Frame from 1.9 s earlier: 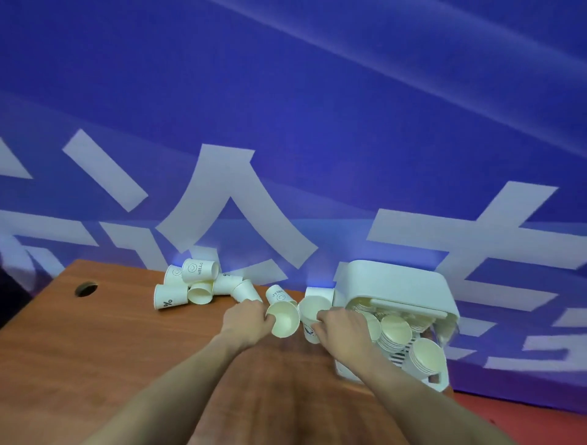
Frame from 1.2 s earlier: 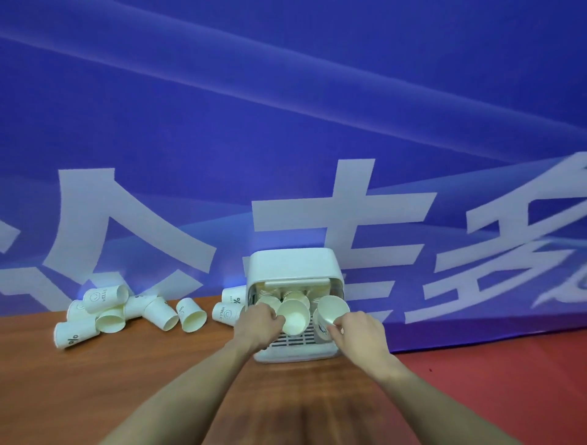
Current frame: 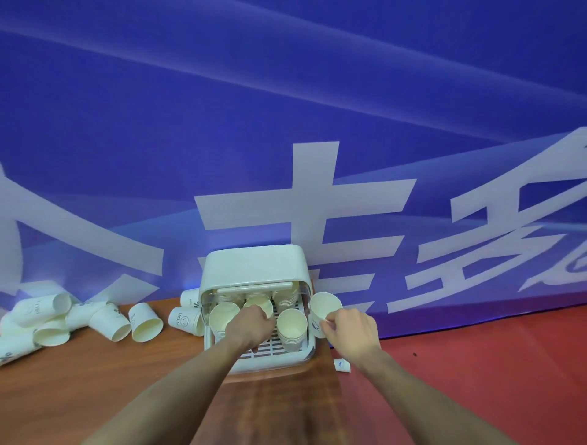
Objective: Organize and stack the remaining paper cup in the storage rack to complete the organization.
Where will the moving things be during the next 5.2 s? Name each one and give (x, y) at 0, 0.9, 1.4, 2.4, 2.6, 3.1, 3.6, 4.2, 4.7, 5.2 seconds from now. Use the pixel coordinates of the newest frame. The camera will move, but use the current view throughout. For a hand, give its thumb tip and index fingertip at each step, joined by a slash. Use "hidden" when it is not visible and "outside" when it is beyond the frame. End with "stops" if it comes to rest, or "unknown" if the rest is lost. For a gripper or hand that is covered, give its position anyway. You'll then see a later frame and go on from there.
white paper cup: (324, 310) (294, 311) (292, 323) (292, 323) (292, 323) (292, 323) (292, 323) (292, 323) (292, 323) hidden
white paper cup: (145, 322) (145, 322) (145, 322) (145, 322) (145, 322) (145, 322) (142, 318) (135, 328) (146, 334) (243, 323)
white HELLO smiley paper cup: (186, 320) (186, 320) (186, 320) (186, 320) (186, 320) (186, 320) (188, 318) (164, 316) (182, 317) (286, 320)
left hand: (272, 320)/(261, 334) (263, 331)/(260, 332) (268, 330)/(263, 330) (117, 359)/(114, 358) (88, 374)/(86, 373) (109, 346)/(105, 352) (136, 327)/(124, 335) (117, 323)/(112, 331) (127, 333)/(116, 348) (222, 323)/(210, 336)
right hand: (327, 319)/(340, 333) (297, 325)/(301, 333) (297, 333)/(300, 329) (181, 349)/(188, 343) (154, 356)/(163, 352) (167, 336)/(179, 334) (184, 327)/(197, 332) (167, 321)/(178, 325) (180, 329)/(191, 338) (285, 332)/(295, 347)

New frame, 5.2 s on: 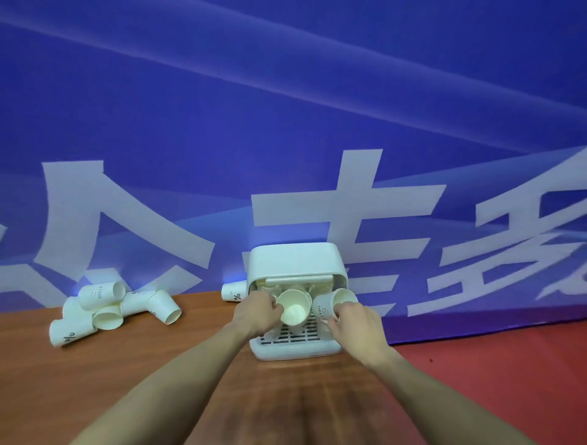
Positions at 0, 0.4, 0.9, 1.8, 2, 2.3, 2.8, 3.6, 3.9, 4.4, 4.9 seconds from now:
white paper cup: (293, 307) (328, 304) (336, 303) (327, 314) (327, 314) (327, 314) hidden hidden hidden hidden hidden
white HELLO smiley paper cup: (334, 305) (372, 305) (371, 305) (368, 305) (359, 297) (338, 300) (325, 311) (330, 311) stops
white paper cup: (164, 307) (164, 307) (164, 307) (164, 307) (164, 307) (164, 307) (164, 307) (164, 307) (164, 307) (168, 308) (177, 314)
white paper cup with percent sign: (235, 292) (235, 292) (235, 292) (235, 292) (235, 292) (235, 292) (235, 292) (235, 292) (235, 292) (230, 287) (223, 296)
left hand: (275, 307)/(267, 317) (311, 304)/(305, 316) (322, 295)/(312, 307) (317, 299)/(308, 312) (313, 300)/(302, 312) (300, 310)/(290, 320) (284, 310)/(271, 320) (180, 328)/(172, 334) (159, 313)/(156, 311) (158, 299)/(149, 285) (169, 304)/(158, 299)
right hand: (334, 315)/(346, 327) (375, 312)/(384, 322) (373, 312)/(384, 318) (371, 311)/(383, 319) (360, 305)/(368, 311) (341, 317)/(342, 317) (330, 312)/(327, 304) (217, 318)/(221, 318) (206, 311)/(216, 303) (219, 299)/(237, 294) (225, 298)/(229, 305)

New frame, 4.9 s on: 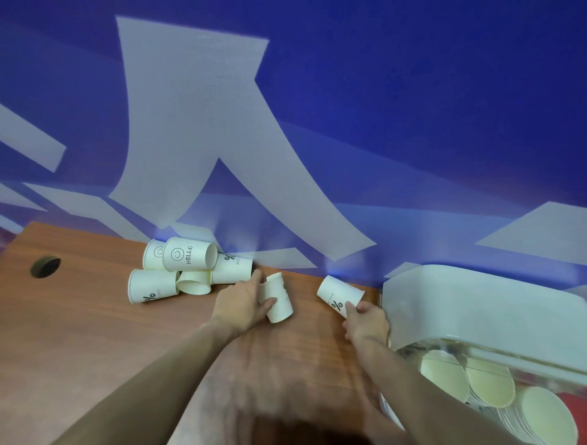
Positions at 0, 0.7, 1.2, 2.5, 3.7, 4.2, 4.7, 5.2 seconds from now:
white paper cup: (276, 298) (299, 332) (434, 391) (540, 410) hidden hidden hidden hidden
white paper cup with percent sign: (340, 295) (369, 357) outside outside outside (565, 427) (562, 434) (562, 434)
left hand: (274, 295)/(260, 281) (306, 346)/(297, 340) (456, 439)/(438, 420) outside outside/(503, 440) (501, 431)/(485, 418) (388, 416)/(375, 393) (136, 439)/(138, 415)
right hand: (346, 303)/(348, 312) (381, 372)/(378, 371) outside outside outside outside/(569, 426) outside/(500, 434) (283, 438)/(289, 400)

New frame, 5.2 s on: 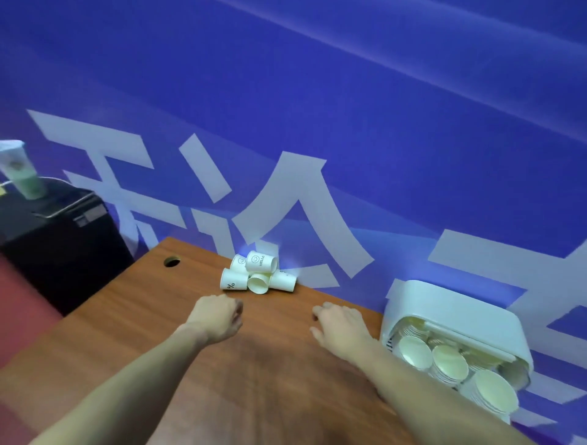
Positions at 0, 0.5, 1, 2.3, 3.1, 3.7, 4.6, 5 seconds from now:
white paper cup with percent sign: (234, 281) (234, 281) (235, 278) (271, 301) (451, 373) (457, 367) (465, 375) (474, 366)
white HELLO smiley paper cup: (261, 263) (261, 263) (254, 257) (314, 308) (527, 390) (515, 386) (488, 391) (479, 400)
left hand: (241, 313)/(239, 310) (209, 292)/(209, 292) (226, 273)/(222, 279) (265, 299)/(260, 303) (451, 378)/(435, 375) (460, 372)/(444, 372) (465, 381)/(446, 380) (474, 372)/(454, 372)
right hand: (310, 323)/(315, 314) (268, 291)/(268, 287) (261, 265)/(245, 250) (312, 308)/(320, 308) (535, 402)/(544, 411) (523, 401)/(532, 412) (510, 413)/(508, 416) (501, 426)/(497, 414)

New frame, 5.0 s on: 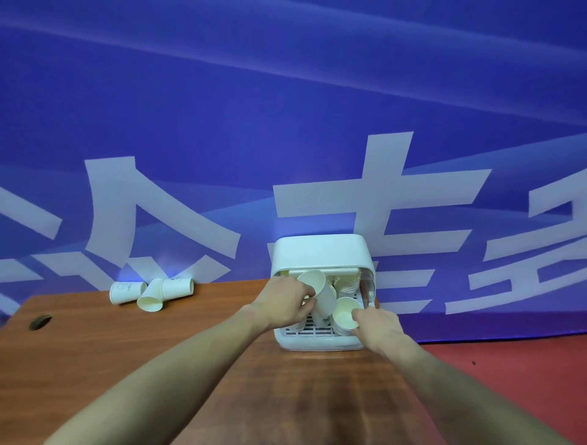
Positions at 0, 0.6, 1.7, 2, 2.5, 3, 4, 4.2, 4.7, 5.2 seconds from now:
white paper cup with percent sign: (317, 291) (348, 295) stops
white HELLO smiley paper cup: (127, 292) (127, 292) (127, 292) (127, 292) (127, 292) (127, 292) (129, 289) (134, 289) (118, 278) (157, 294)
white paper cup with percent sign: (177, 288) (177, 288) (177, 288) (177, 288) (177, 288) (177, 288) (171, 290) (175, 287) (175, 285) (207, 294)
left hand: (313, 296)/(301, 303) (346, 304)/(334, 306) (348, 311)/(336, 314) (330, 302)/(325, 299) (185, 321)/(186, 317) (70, 335)/(74, 333) (122, 292)/(119, 294) (120, 293)/(120, 296) (108, 280)/(110, 285) (143, 296)/(145, 299)
right hand: (359, 326)/(357, 318) (379, 315)/(377, 308) (397, 312)/(395, 313) (361, 302)/(361, 305) (231, 310)/(237, 311) (150, 305)/(156, 303) (175, 282)/(161, 276) (181, 283)/(169, 276) (177, 286)/(172, 281) (194, 298)/(206, 298)

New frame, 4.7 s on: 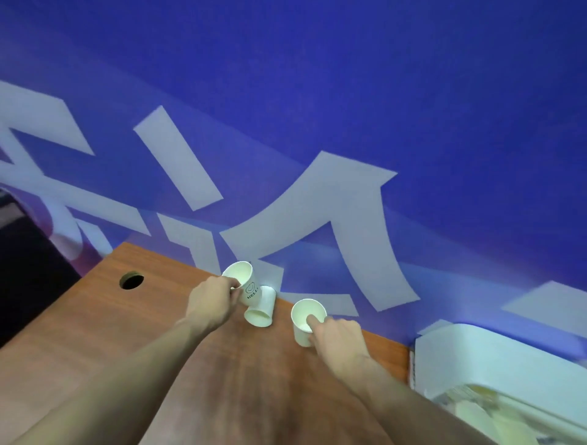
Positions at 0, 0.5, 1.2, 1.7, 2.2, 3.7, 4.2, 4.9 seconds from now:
white HELLO smiley paper cup: (242, 281) (313, 350) outside outside outside hidden hidden hidden
white paper cup with percent sign: (307, 321) (378, 378) outside outside outside outside outside outside
left hand: (239, 286)/(237, 291) (314, 359)/(305, 356) outside outside outside outside outside (369, 433)/(349, 419)
right hand: (323, 334)/(314, 322) (385, 397)/(388, 394) outside outside outside outside outside outside/(471, 443)

